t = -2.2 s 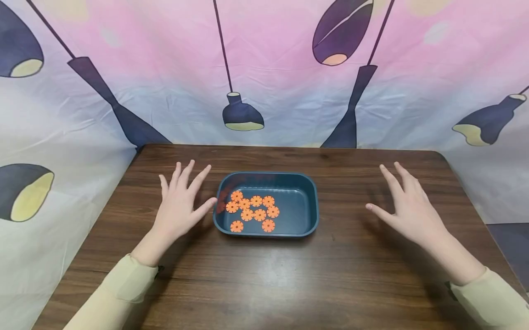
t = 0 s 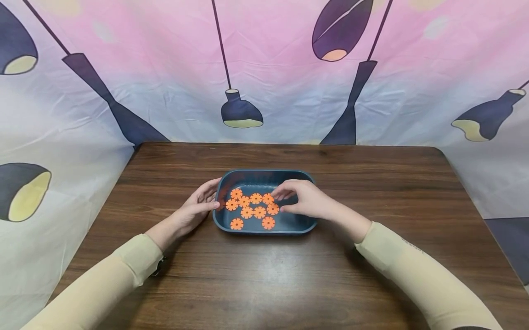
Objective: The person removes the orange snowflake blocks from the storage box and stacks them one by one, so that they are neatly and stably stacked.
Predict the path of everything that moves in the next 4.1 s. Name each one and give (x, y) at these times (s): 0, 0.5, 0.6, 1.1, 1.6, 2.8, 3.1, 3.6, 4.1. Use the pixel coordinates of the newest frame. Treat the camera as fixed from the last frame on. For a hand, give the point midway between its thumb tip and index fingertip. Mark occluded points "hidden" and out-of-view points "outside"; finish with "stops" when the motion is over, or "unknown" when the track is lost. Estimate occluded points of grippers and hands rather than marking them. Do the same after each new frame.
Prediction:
orange snowflake block: (273, 209) (273, 209) (273, 209) (273, 209) (274, 209) (289, 190) (303, 187) (326, 191) (331, 203)
right hand: (270, 203) (262, 207) (262, 207) (264, 209) (264, 211) (283, 187) (299, 184) (322, 189) (327, 200)

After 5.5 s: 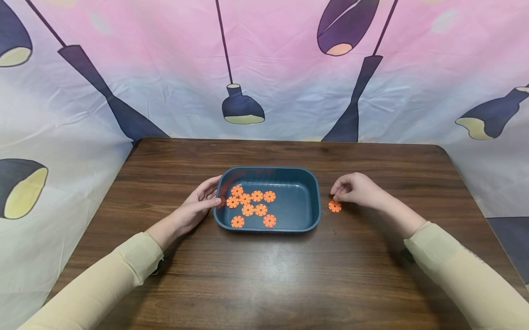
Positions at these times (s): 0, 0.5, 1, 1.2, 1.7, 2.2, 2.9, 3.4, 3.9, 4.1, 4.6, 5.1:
orange snowflake block: (269, 221) (269, 221) (269, 221) (269, 221) (269, 221) (269, 221) (270, 219) (273, 214) (288, 200) (300, 195) (328, 191) (340, 196)
right hand: (328, 197) (307, 186) (280, 193) (272, 199) (262, 215) (260, 222) (262, 222) (266, 211) (281, 199) (293, 193) (324, 187) (337, 192)

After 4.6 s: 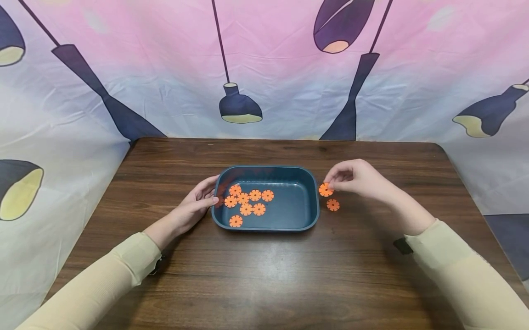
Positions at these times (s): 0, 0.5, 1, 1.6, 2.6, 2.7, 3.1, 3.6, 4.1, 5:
orange snowflake block: (326, 190) (338, 195) (334, 204) stops
right hand: (322, 186) (335, 191) (331, 200) (330, 200) (314, 182) (308, 181) (285, 181) (268, 189) (261, 193) (259, 197)

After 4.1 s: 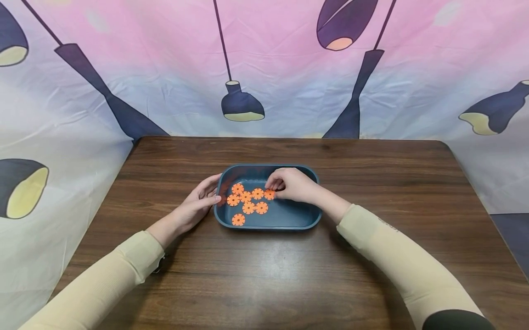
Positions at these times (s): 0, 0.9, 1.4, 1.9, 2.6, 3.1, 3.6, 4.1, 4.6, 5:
orange snowflake block: (269, 194) (270, 195) (272, 199) (274, 199) (282, 189) (305, 185) (330, 187) (336, 198) (337, 202) (337, 203)
right hand: (263, 192) (261, 196) (262, 200) (265, 197) (276, 186) (302, 181) (326, 182) (332, 193) stops

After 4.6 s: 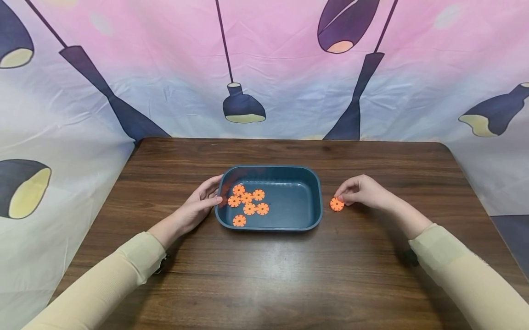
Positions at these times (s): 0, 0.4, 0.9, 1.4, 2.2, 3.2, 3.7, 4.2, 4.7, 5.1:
right hand: (333, 198) (332, 199) (333, 199) (330, 193) (296, 177) (256, 200) (254, 206) stops

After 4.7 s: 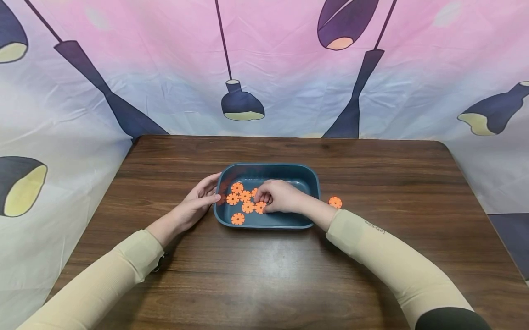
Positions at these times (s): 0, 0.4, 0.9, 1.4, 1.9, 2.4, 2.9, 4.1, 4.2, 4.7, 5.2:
orange snowflake block: (260, 207) (263, 208) (271, 197) (292, 185) (324, 183) (337, 196) (336, 201) stops
right hand: (253, 208) (254, 207) (265, 195) (289, 182) (321, 179) (333, 191) (331, 196) (332, 197) (332, 197) (332, 187) (310, 177)

